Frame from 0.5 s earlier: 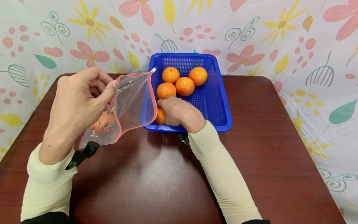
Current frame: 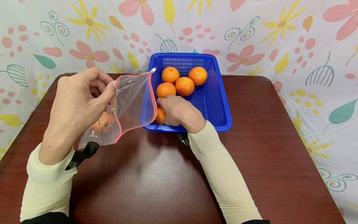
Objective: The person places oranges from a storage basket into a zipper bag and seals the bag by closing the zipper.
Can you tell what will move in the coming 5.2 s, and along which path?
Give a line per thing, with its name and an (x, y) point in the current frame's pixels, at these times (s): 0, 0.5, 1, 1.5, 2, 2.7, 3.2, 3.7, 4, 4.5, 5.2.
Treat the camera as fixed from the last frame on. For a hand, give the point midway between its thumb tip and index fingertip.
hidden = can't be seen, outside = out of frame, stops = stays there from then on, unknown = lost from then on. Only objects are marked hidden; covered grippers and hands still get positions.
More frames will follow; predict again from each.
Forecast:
clear zipper bag with pink trim: (122, 110) (122, 109) (122, 109) (122, 110) (122, 110) (121, 111) (121, 111) (120, 112) (118, 113) (115, 114) (114, 115)
orange: (161, 115) (160, 113) (160, 110) (162, 105) (166, 103) (165, 102) (161, 105) (146, 107) (137, 109) (131, 113) (127, 115)
right hand: (168, 114) (164, 113) (164, 110) (167, 107) (169, 102) (167, 103) (162, 106) (148, 110) (140, 111) (135, 115) (133, 117)

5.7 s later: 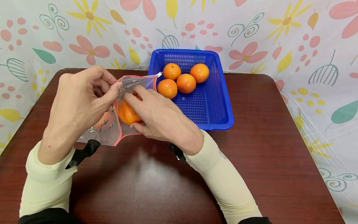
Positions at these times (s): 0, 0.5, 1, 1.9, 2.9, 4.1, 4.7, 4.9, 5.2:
orange: (130, 111) (119, 121) stops
right hand: (135, 113) (137, 111) (137, 110) (143, 103) (161, 86) (173, 79) (179, 74) stops

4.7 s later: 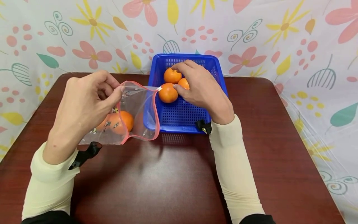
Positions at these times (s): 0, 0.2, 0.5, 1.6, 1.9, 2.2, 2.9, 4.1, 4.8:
orange: (168, 93) (168, 93) (168, 93) (166, 95) (166, 96) (166, 97) (165, 106) (166, 100) (168, 90)
right hand: (180, 78) (179, 79) (178, 78) (174, 92) (172, 95) (174, 98) (171, 105) (171, 100) (172, 89)

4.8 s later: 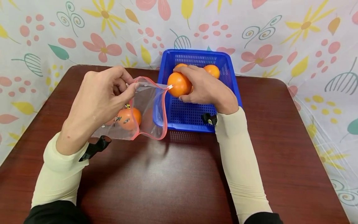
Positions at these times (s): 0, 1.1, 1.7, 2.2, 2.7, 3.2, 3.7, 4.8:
orange: (179, 85) (186, 81) (174, 96) (161, 104) (155, 108) (149, 110) (147, 109) (147, 107)
right hand: (183, 85) (188, 83) (177, 96) (164, 105) (158, 109) (153, 109) (149, 109) (152, 107)

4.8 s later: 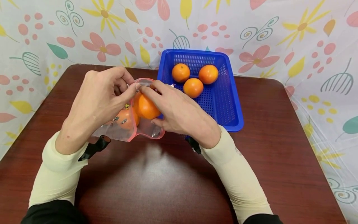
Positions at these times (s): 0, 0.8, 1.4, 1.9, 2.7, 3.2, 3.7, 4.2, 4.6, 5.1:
orange: (147, 105) (138, 123) stops
right hand: (151, 105) (153, 104) (154, 106) (160, 102) (182, 86) (189, 84) (199, 82) (203, 83) (203, 87) (203, 94)

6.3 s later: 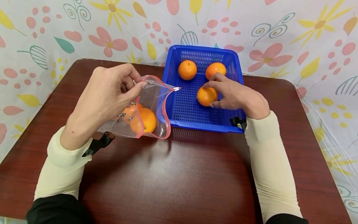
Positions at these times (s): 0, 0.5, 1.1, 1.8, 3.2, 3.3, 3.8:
orange: (207, 96) (212, 103) (214, 106) (213, 103) (203, 101) (200, 102) (179, 100)
right hand: (213, 97) (215, 104) (217, 108) (216, 107) (205, 107) (203, 107) (180, 105)

